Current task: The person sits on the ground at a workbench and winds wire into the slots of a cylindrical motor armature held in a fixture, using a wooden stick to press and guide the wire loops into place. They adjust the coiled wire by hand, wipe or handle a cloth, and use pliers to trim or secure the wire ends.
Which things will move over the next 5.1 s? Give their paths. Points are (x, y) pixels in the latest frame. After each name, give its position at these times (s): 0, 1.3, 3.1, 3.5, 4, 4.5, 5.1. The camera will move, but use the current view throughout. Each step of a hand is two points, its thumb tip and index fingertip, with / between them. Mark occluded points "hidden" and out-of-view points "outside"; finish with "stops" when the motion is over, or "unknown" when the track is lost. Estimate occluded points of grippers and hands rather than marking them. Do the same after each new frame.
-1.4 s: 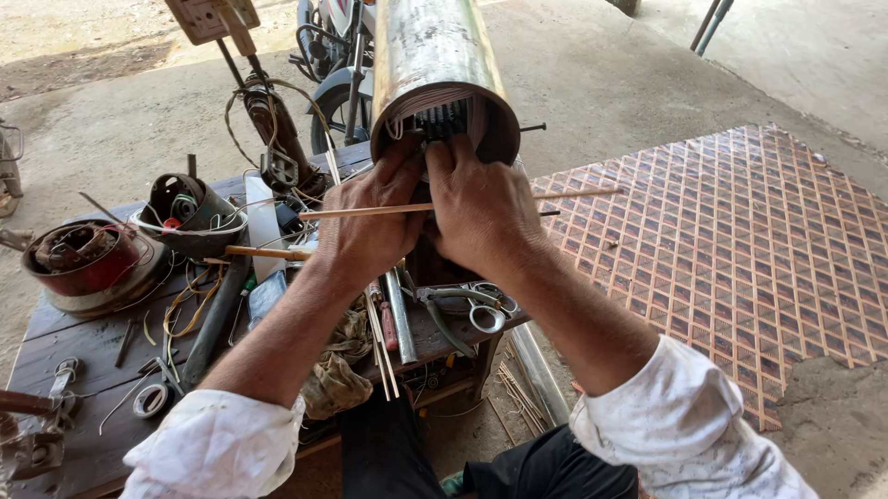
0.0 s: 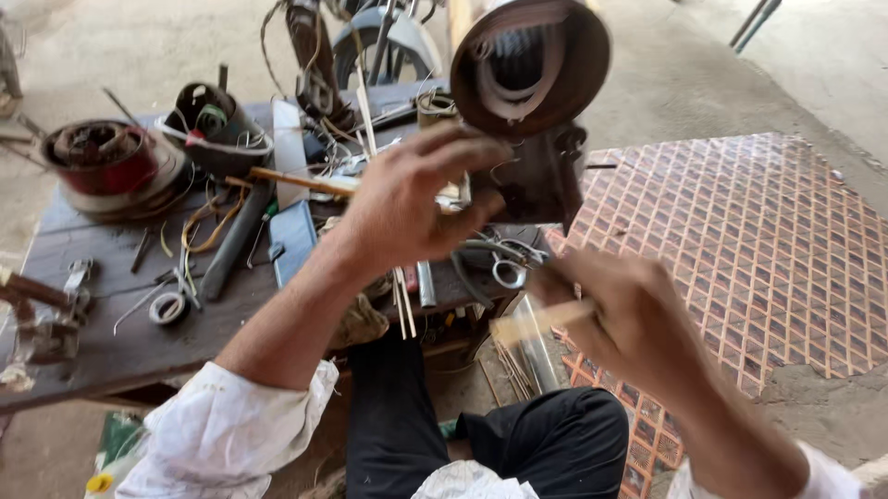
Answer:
left hand: (492, 191)/(499, 152) (439, 74)/(423, 48) (594, 18)/outside (547, 12)/outside (539, 19)/outside (552, 11)/outside (516, 26)/outside
right hand: (533, 284)/(546, 289) (611, 116)/(628, 98) (485, 102)/(482, 87) (490, 138)/(479, 100) (472, 148)/(466, 100) (464, 154)/(463, 95) (457, 173)/(457, 125)

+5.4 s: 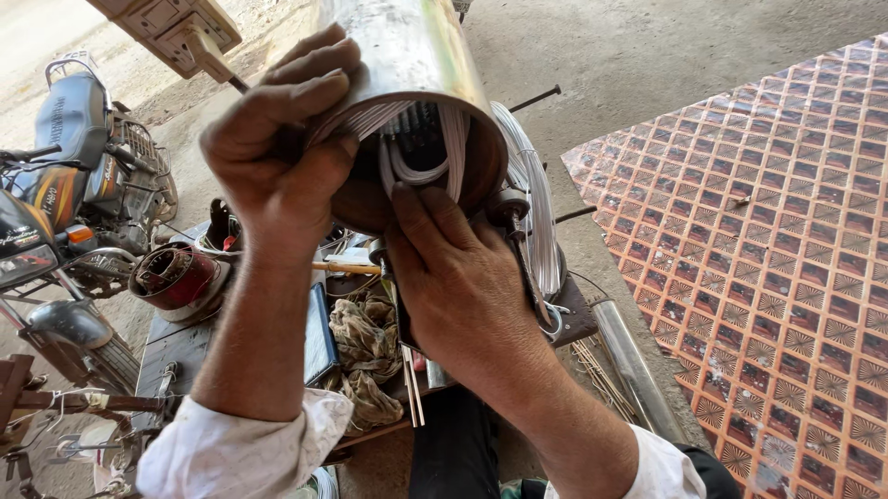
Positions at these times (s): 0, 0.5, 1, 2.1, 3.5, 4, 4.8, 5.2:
thin pale wooden strip: hidden hidden hidden (698, 273) (576, 277) (554, 272) (512, 282) (491, 281)
pliers with grey-green handles: (448, 349) (448, 349) (448, 349) (448, 349) (448, 349) hidden hidden (512, 332)
left hand: (340, 136)/(336, 90) (362, 149)/(349, 114) (382, 144)/(369, 102) (499, 274)/(436, 160) (484, 246)/(454, 172) (515, 351)/(508, 304) (540, 304)/(525, 294) (508, 291)/(499, 281)
right hand: (408, 264)/(396, 223) (422, 254)/(412, 210) (435, 255)/(422, 214) (581, 230)/(566, 211) (466, 210)/(467, 202) (453, 201)/(457, 193) (504, 343)/(495, 294) (518, 353)/(532, 339)

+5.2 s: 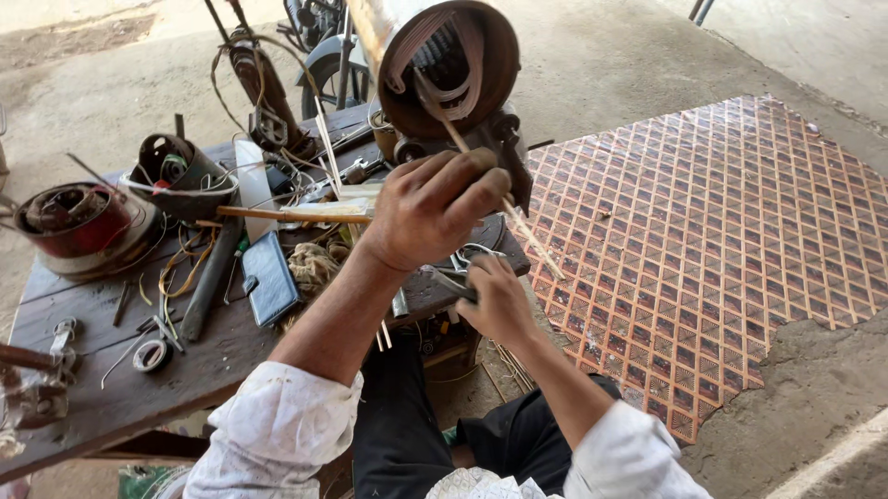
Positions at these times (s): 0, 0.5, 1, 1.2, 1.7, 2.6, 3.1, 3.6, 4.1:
thin pale wooden strip: (491, 180) (520, 178) (538, 153) (547, 123) (527, 152) (486, 174) (486, 186) (485, 211) (500, 197)
pliers with grey-green handles: (455, 286) (597, 326) (652, 320) (737, 245) (702, 282) (583, 302) (560, 309) (558, 339) (564, 278)
left hand: (500, 191)/(500, 176) (495, 161)/(498, 146) (519, 144)/(515, 126) (549, 134)/(536, 114) (519, 160)/(523, 133) (479, 178)/(495, 160) (468, 190)/(487, 167) (465, 188)/(482, 164) (471, 143)/(434, 91)
right hand: (462, 300)/(473, 289) (577, 376)/(618, 308) (589, 351)/(675, 323) (650, 244)/(726, 212) (633, 306)/(664, 284) (550, 326)/(587, 319) (522, 321)/(563, 308) (528, 336)/(569, 331) (533, 313)/(582, 264)

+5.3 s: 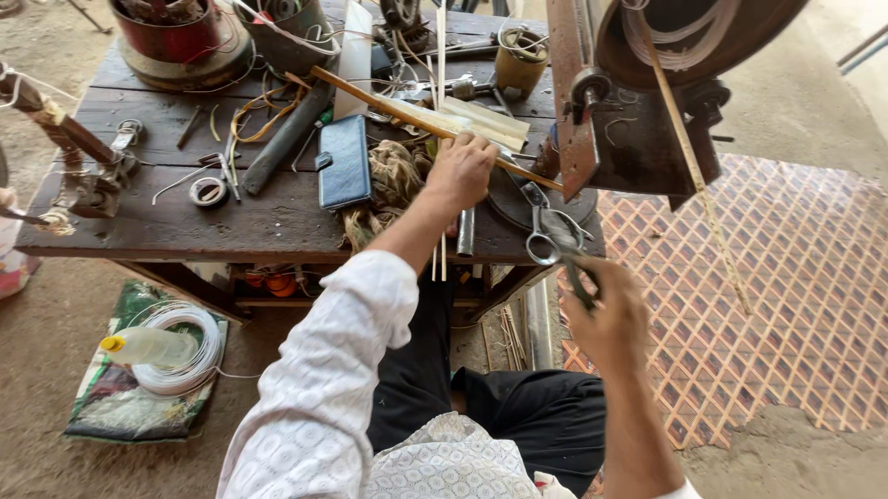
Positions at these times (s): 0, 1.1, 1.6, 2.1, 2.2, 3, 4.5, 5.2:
pliers with grey-green handles: (569, 256) (497, 197) stops
thick yellow bamboo stick: (433, 128) (872, 180) outside outside outside outside outside outside
left hand: (481, 162)/(494, 152) (547, 368)/(520, 368) (720, 39)/(746, 31) (763, 14)/outside (758, 25)/outside (740, 29)/outside (722, 20)/outside (720, 30)/outside
right hand: (571, 295)/(582, 264) (660, 390)/(653, 293) outside outside outside outside outside outside

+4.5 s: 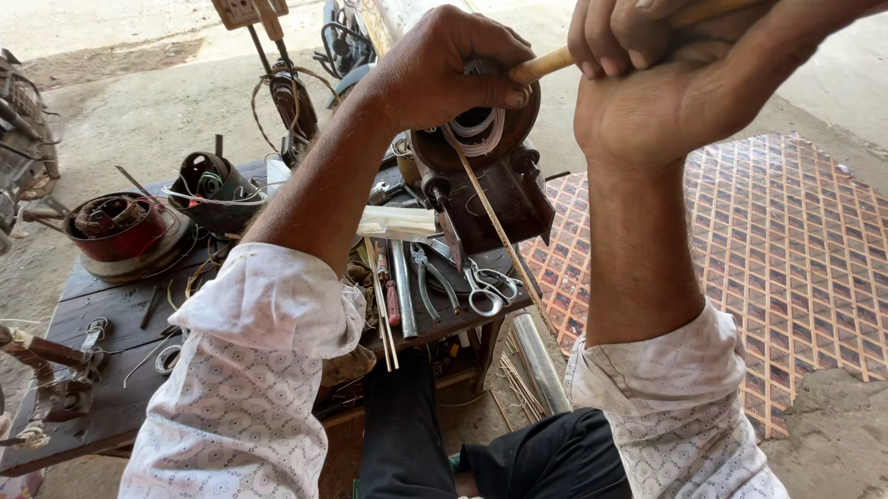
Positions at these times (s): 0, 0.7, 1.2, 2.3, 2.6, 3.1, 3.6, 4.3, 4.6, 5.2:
thin pale wooden strip: (499, 233) (499, 233) (499, 233) (499, 233) (499, 233) (499, 233) (499, 233) (509, 220) (507, 216) (503, 234)
pliers with grey-green handles: (430, 277) (430, 277) (430, 277) (430, 277) (430, 277) (430, 277) (477, 310) (566, 371) (694, 476) (601, 430)
thick yellow bamboo stick: (631, 30) (587, 53) (575, 58) (677, 411) (467, 341) (311, 255) (324, 241) stops
left hand: (519, 102)/(531, 68) (520, 109)/(531, 69) (531, 109)/(536, 67) (377, 193)/(383, 183) (352, 336)/(352, 334) (341, 338)/(340, 338) (456, 277)/(446, 253) (526, 264)/(544, 219) (519, 256)/(538, 228) (499, 257)/(515, 237)
right hand: (838, 37)/(657, 36) (833, 76)/(679, 87) (822, 83)/(686, 95) (640, 349)/(627, 339) (486, 330)/(478, 303) (462, 277)/(467, 273) (434, 296)/(442, 274) (543, 421)/(562, 410) (576, 411)/(648, 379) (531, 366)/(576, 355)

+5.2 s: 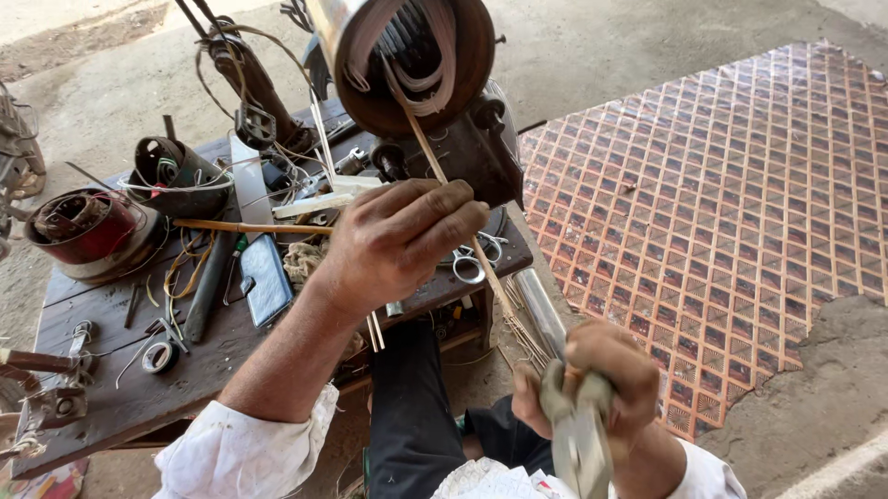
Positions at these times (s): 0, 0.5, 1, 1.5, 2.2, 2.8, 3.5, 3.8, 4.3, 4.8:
thin pale wooden strip: (458, 211) (440, 179) (439, 176) (439, 172) (440, 165) (435, 159) (427, 154) (426, 152) (421, 143) (421, 146)
pliers with grey-green handles: (579, 423) (524, 400) (503, 352) (488, 310) (529, 375) (480, 280) (470, 268) (482, 305) (480, 364) (492, 384)
left hand: (468, 231)/(482, 207) (448, 218)/(467, 201) (437, 219)/(462, 194) (445, 215)/(467, 192) (451, 175)/(456, 159) (429, 175)/(443, 163) (429, 163)/(436, 159) (418, 157)/(432, 152) stops
right hand: (512, 345)/(554, 337) (486, 354)/(519, 340) (482, 335)/(512, 321) (473, 334)/(481, 340) (475, 326)/(500, 349) (471, 320)/(490, 310) (466, 311)/(482, 306) (459, 296)/(473, 299) (456, 317)/(491, 299) (464, 304)/(468, 295)

